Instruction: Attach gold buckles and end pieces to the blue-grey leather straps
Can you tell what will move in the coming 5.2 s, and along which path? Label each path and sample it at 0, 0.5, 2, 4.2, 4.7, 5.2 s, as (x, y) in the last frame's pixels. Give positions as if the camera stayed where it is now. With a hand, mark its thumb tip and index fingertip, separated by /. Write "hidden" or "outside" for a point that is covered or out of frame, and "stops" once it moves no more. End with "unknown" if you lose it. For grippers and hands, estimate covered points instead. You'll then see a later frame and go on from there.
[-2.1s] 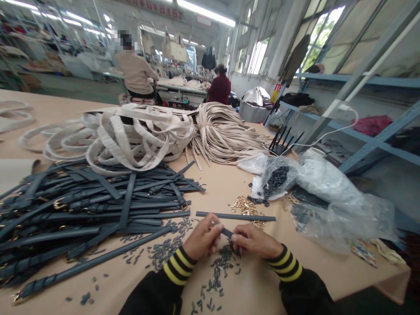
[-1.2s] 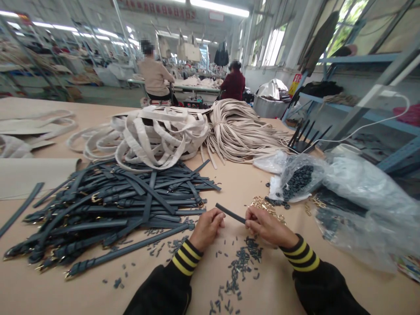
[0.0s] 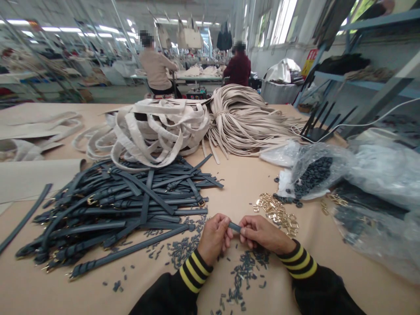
blue-grey leather strap: (240, 230) (242, 231) (276, 200) hidden hidden (253, 225)
left hand: (230, 217)/(230, 225) (229, 216)/(228, 224) (246, 213)/(250, 211) unknown
right hand: (240, 231)/(240, 234) (243, 230)/(240, 236) (276, 197)/(275, 205) unknown

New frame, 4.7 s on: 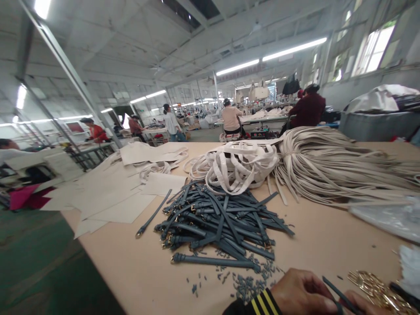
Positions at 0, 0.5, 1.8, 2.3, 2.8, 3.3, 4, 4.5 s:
blue-grey leather strap: hidden (349, 306) (337, 302) (327, 296) (348, 295) (363, 288) (339, 294) (344, 295)
left hand: (335, 312)/(332, 301) (331, 300)/(330, 294) (322, 284)/(327, 294) (337, 296)/(332, 308) (307, 269)/(308, 273) (319, 290)/(325, 290) (327, 305)/(329, 304) (332, 304)/(340, 299)

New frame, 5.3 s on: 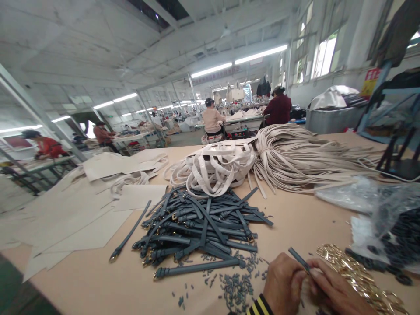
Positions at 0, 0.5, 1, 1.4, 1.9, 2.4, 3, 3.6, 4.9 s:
blue-grey leather strap: (307, 268) (309, 282) (315, 283) (311, 278) (317, 283) (316, 280) outside (348, 310) outside
gold buckle: hidden (291, 260) (308, 275) (306, 273) (308, 274) (305, 270) (305, 273) hidden hidden
left hand: (301, 277)/(309, 275) (290, 255)/(289, 261) (308, 272)/(303, 279) (307, 269)/(301, 280) (305, 267)/(300, 276) (301, 263)/(296, 275) (306, 268)/(301, 279) (297, 259)/(296, 267) (320, 286)/(321, 294)
right hand: (310, 275)/(304, 275) (311, 281)/(304, 285) (315, 284)/(314, 287) (309, 280)/(310, 281) (312, 280)/(308, 283) (310, 280)/(307, 283) (306, 272)/(307, 272) (308, 276)/(309, 279) (310, 283)/(318, 277)

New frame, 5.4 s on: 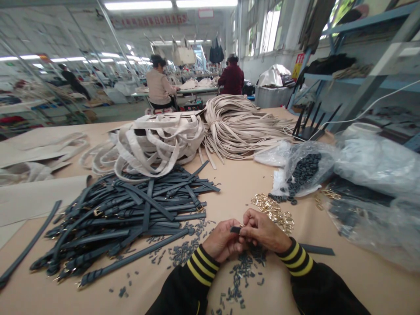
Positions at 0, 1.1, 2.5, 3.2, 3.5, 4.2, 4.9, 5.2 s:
blue-grey leather strap: (276, 241) (243, 226) (267, 228) (273, 225) (272, 224) (272, 226) stops
left hand: (241, 229)/(239, 232) (236, 218)/(233, 223) (240, 223)/(238, 230) (242, 224)/(240, 232) stops
right hand: (240, 232)/(245, 226) (242, 227)/(244, 231) (290, 205)/(291, 208) (248, 228)/(252, 228) (255, 227)/(253, 226) (253, 224)/(252, 228) (252, 223)/(254, 228) (256, 224)/(253, 235)

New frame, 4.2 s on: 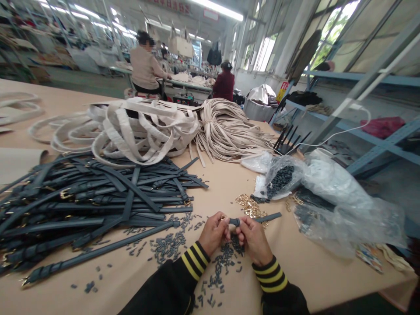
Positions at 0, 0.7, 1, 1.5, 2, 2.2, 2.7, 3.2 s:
blue-grey leather strap: (255, 220) (255, 221) (257, 222) (250, 218) (250, 215) (247, 221) (239, 233) (239, 233)
left hand: (230, 218)/(228, 225) (231, 218)/(229, 226) (231, 219)/(228, 226) (227, 220)/(229, 233) (231, 221)/(230, 228) (234, 220)/(230, 229) (238, 232)/(235, 237) (237, 230)/(235, 232)
right hand: (239, 218)/(236, 223) (239, 218)/(238, 223) (242, 218)/(237, 229) (230, 226)/(232, 229) (239, 223)/(235, 218) (247, 221)/(244, 211) (242, 234)/(248, 241) (240, 235)/(246, 240)

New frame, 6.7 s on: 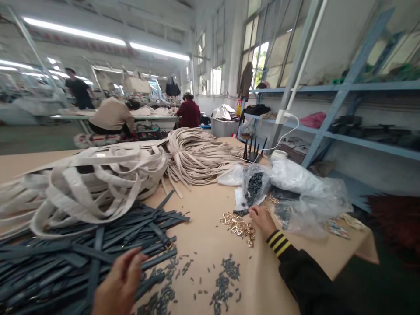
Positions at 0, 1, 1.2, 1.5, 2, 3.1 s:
right hand: (251, 211)/(250, 216) (260, 211)/(260, 204) (263, 213)/(261, 208) (271, 245)/(268, 234) (240, 293)/(241, 262) (248, 256)/(242, 245)

